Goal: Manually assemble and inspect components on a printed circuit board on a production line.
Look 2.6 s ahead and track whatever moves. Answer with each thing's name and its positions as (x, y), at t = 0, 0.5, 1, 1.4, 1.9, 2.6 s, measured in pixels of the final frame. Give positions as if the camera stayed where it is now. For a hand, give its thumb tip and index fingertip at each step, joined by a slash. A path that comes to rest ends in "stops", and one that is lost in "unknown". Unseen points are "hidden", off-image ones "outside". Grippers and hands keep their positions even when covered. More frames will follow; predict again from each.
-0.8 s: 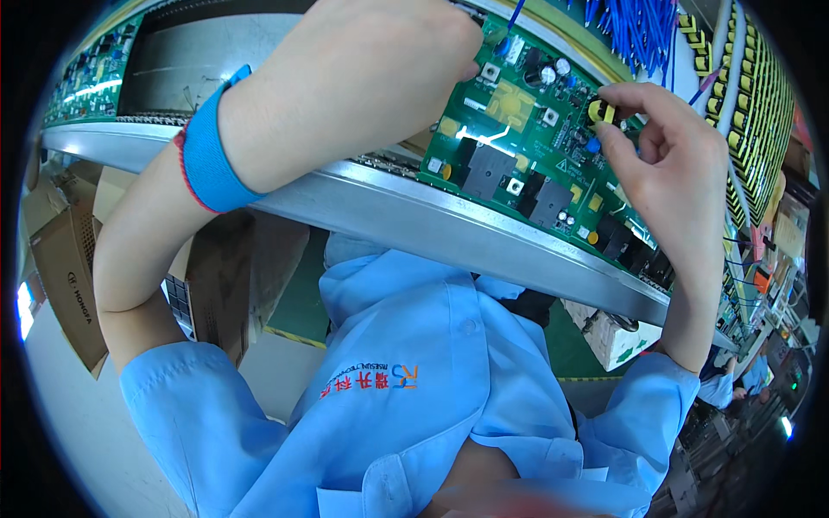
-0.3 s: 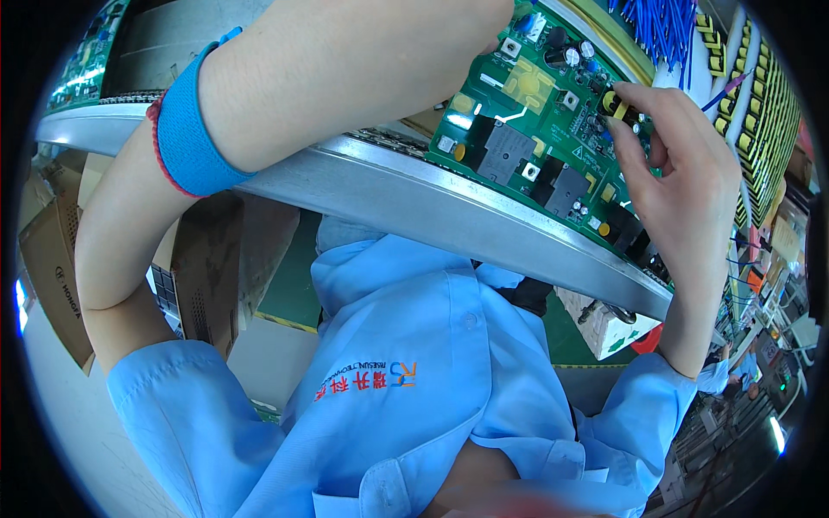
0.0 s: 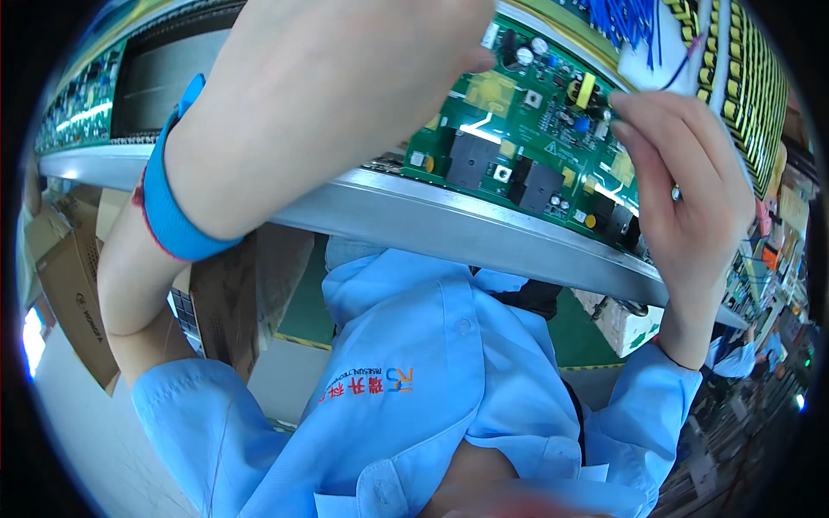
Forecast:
green circuit board panel: (469, 114) (469, 114) (469, 114) (469, 114) (495, 127) (462, 47)
left hand: (465, 56)/(432, 52) (544, 106)/(570, 73) (549, 101)/(567, 93) (556, 94)/(562, 83) (407, 29)/(383, 25) (365, 55)/(347, 65)
right hand: (625, 135)/(618, 103) (570, 216)/(564, 167) (564, 214)/(562, 175) (564, 213)/(564, 176) (571, 224)/(573, 186) (639, 292)/(654, 282)

